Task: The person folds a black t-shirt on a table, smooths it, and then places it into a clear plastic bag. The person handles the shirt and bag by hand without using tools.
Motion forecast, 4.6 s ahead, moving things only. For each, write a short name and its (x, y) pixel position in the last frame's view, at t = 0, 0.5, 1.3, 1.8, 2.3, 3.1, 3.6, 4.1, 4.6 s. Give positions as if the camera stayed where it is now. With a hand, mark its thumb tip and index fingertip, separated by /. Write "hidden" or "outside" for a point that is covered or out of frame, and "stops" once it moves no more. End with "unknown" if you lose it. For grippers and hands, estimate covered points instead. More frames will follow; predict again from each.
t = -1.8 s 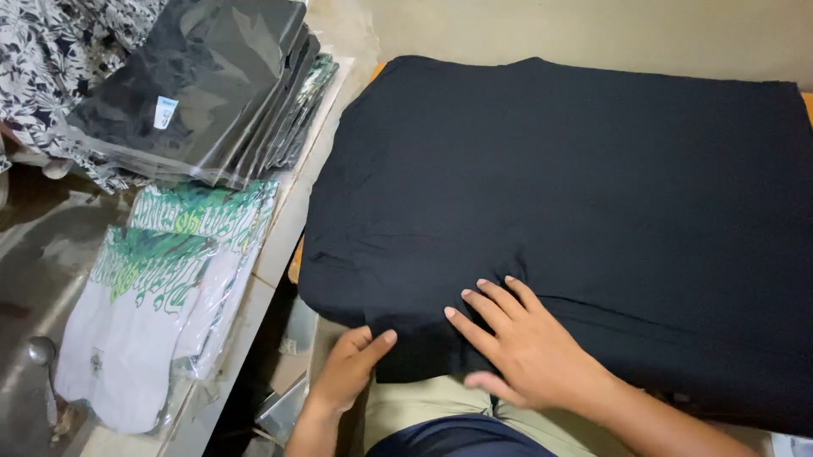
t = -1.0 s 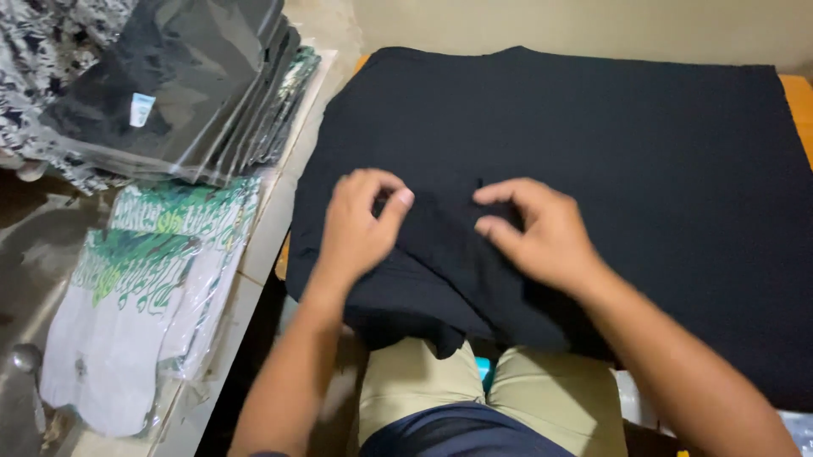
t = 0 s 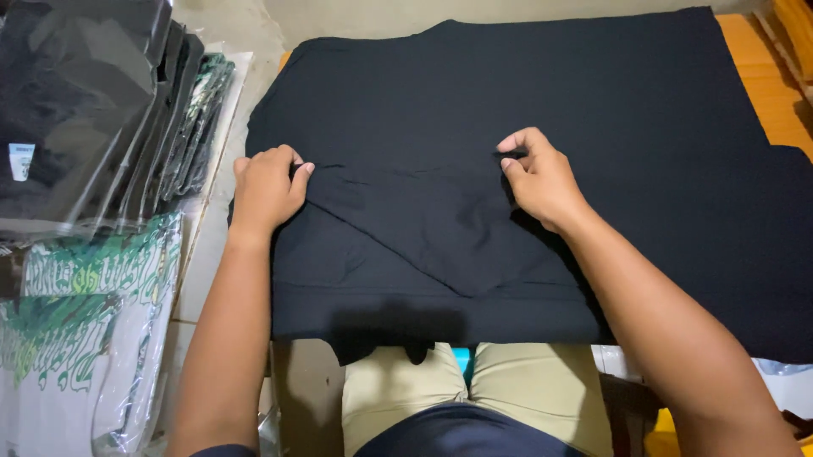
left hand: (307, 166)/(297, 172) (329, 167)/(311, 159) (488, 271)/(497, 272) (477, 284)/(490, 280) (481, 290)/(494, 281) (300, 171)/(294, 165) (274, 168)/(277, 173) (350, 181)/(335, 161) (434, 256)/(393, 176)
right hand: (511, 165)/(503, 153) (490, 205)/(484, 170) (495, 177)/(488, 166) (495, 166)/(493, 161) (499, 162)/(496, 159) (439, 244)/(440, 175) (438, 256)/(439, 176) (434, 262)/(438, 177) (441, 282)/(452, 177)

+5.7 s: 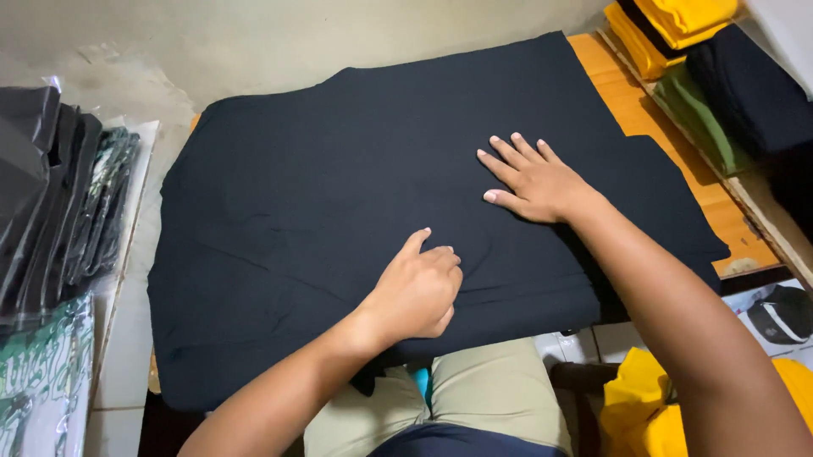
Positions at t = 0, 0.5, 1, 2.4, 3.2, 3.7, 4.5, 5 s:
left hand: (446, 301)/(451, 282) (479, 240)/(446, 184) (479, 263)/(449, 188) unknown
right hand: (483, 193)/(483, 159) (469, 245)/(470, 173) (598, 187)/(622, 137) (641, 163)/(661, 130) (665, 203)/(706, 171) (665, 218)/(699, 235) (670, 185)/(658, 155) (649, 191)/(634, 153)

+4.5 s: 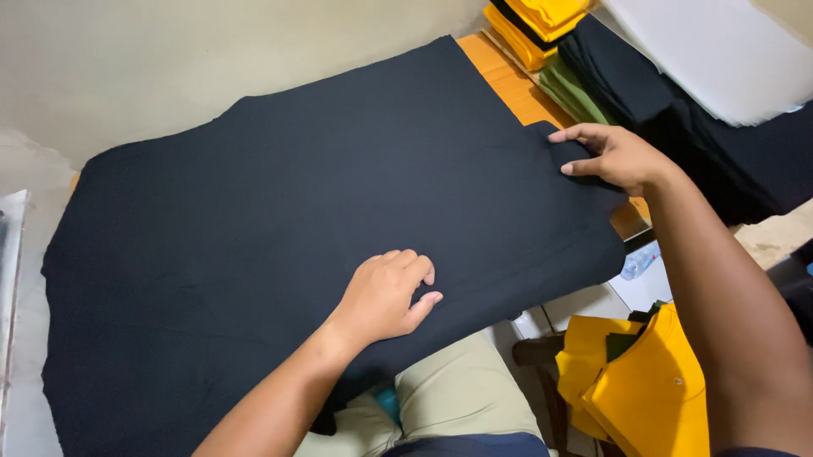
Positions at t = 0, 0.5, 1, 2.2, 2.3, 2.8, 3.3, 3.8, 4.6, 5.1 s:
black t-shirt: (362, 273) (359, 274) (359, 284) (373, 271) (372, 272) (374, 263) (373, 267) (372, 265) (370, 266) (369, 257)
left hand: (436, 294)/(424, 283) (434, 295)/(424, 283) (429, 296)/(423, 281) (444, 160)/(441, 175) (443, 162)/(440, 175) (525, 207)/(475, 154) (532, 242)/(464, 171) (527, 248)/(454, 173) (569, 301)/(555, 242) (586, 311)/(570, 241)
right hand: (565, 166)/(551, 141) (551, 174)/(531, 141) (479, 235)/(452, 194) (512, 266)/(516, 266) (514, 267)/(517, 268) (516, 165)/(490, 157) (495, 152)/(480, 124) (477, 204)/(459, 163) (469, 165)/(453, 151) (439, 166)/(418, 139)

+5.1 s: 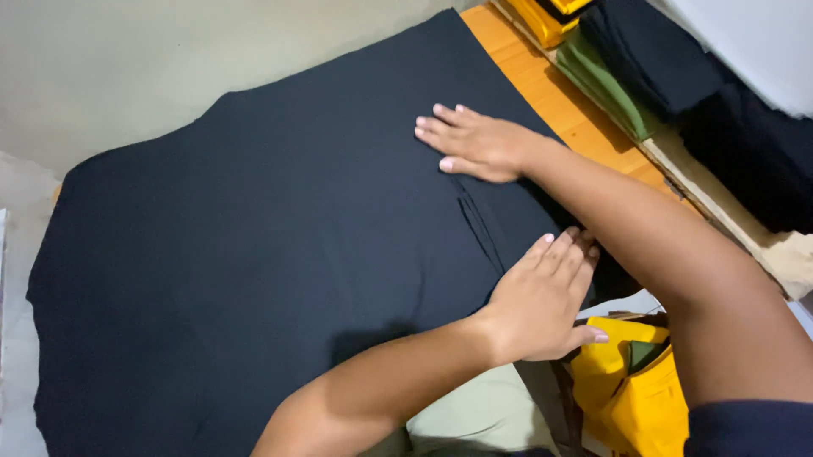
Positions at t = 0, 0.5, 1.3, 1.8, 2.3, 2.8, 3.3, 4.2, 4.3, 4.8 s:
black t-shirt: (366, 273) (371, 281) (374, 286) (384, 285) (381, 283) (378, 287) (377, 281) (413, 246) (415, 241) (263, 313)
left hand: (610, 335)/(591, 251) (568, 286)/(543, 277) (498, 192)/(476, 146) (520, 206)/(523, 161) (481, 167)/(475, 135) (492, 155)/(484, 144) (476, 159)/(487, 154) (499, 79)/(517, 76) (462, 77)/(484, 80) (184, 197)/(203, 197)
right hand: (441, 167)/(418, 135) (454, 127)/(438, 99) (533, 290)/(530, 227) (516, 276)/(517, 227) (534, 263)/(591, 215) (521, 270)/(586, 207) (511, 267)/(525, 240) (574, 208)/(589, 178) (552, 212)/(561, 187) (270, 395)/(277, 388)

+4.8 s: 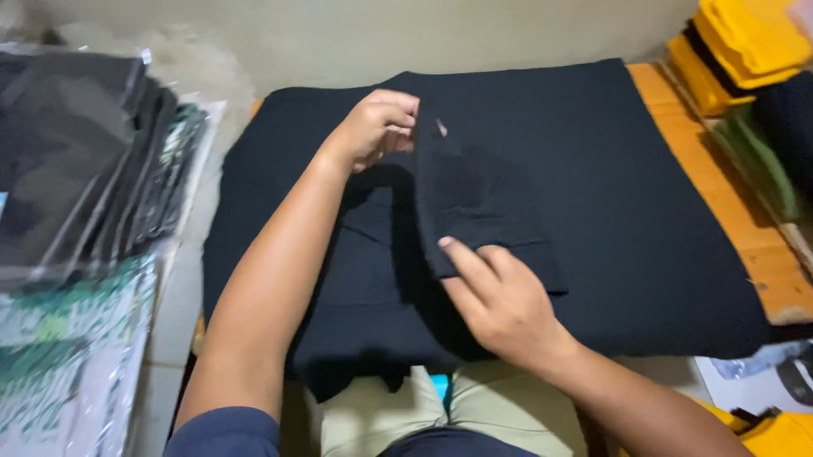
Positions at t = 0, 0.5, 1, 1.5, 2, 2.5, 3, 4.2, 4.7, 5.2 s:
black t-shirt: (451, 222) (400, 241) (393, 245) (392, 243) (399, 241) (398, 247) stops
left hand: (427, 117)/(437, 123) (316, 179)/(313, 182) (308, 183)/(302, 193) (305, 187)/(304, 185) (302, 183)/(291, 171) (360, 234)/(322, 193) (463, 300)/(458, 269) (379, 256)/(332, 205) (390, 268)/(351, 211) (372, 288)/(332, 224)
right hand: (450, 275)/(448, 277) (316, 305)/(313, 297) (307, 313)/(302, 302) (309, 316)/(306, 300) (333, 317)/(290, 289) (444, 219)/(438, 184) (485, 182)/(486, 179) (439, 255)/(430, 195) (438, 291)/(428, 214) (476, 320)/(458, 218)

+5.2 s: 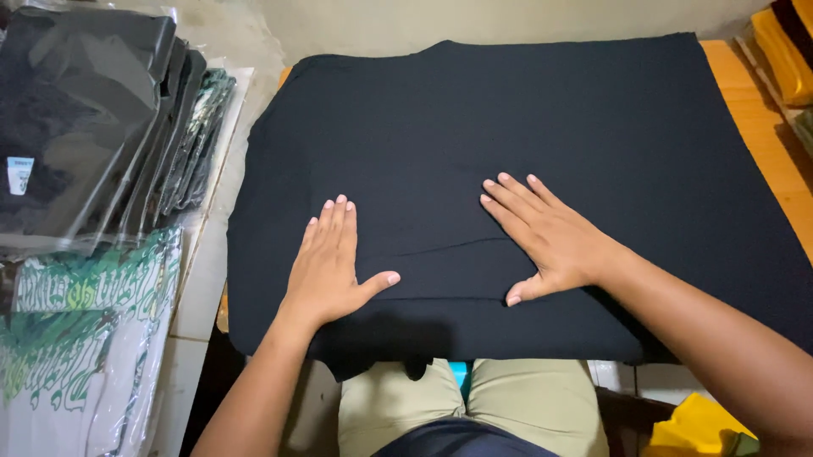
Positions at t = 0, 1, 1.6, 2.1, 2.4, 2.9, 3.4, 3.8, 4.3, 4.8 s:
black t-shirt: (426, 236) (421, 234) (424, 225) (426, 210) (470, 107) (474, 214) (476, 235) stops
left hand: (395, 277)/(352, 210) (321, 186)/(301, 186) (333, 191)/(309, 179) (314, 163)/(313, 146) (312, 133)/(279, 120) (342, 244)/(358, 249) (333, 283)/(357, 285) (488, 263)/(466, 186) (563, 299)/(564, 239) (602, 279)/(591, 288)
right hand: (504, 310)/(485, 203) (504, 187)/(537, 156) (502, 183)/(529, 154) (519, 150)/(521, 127) (611, 112)/(634, 87) (625, 253)/(601, 253) (626, 261)/(610, 271) (509, 229)/(506, 167) (551, 154)/(557, 149) (551, 146)/(564, 148)

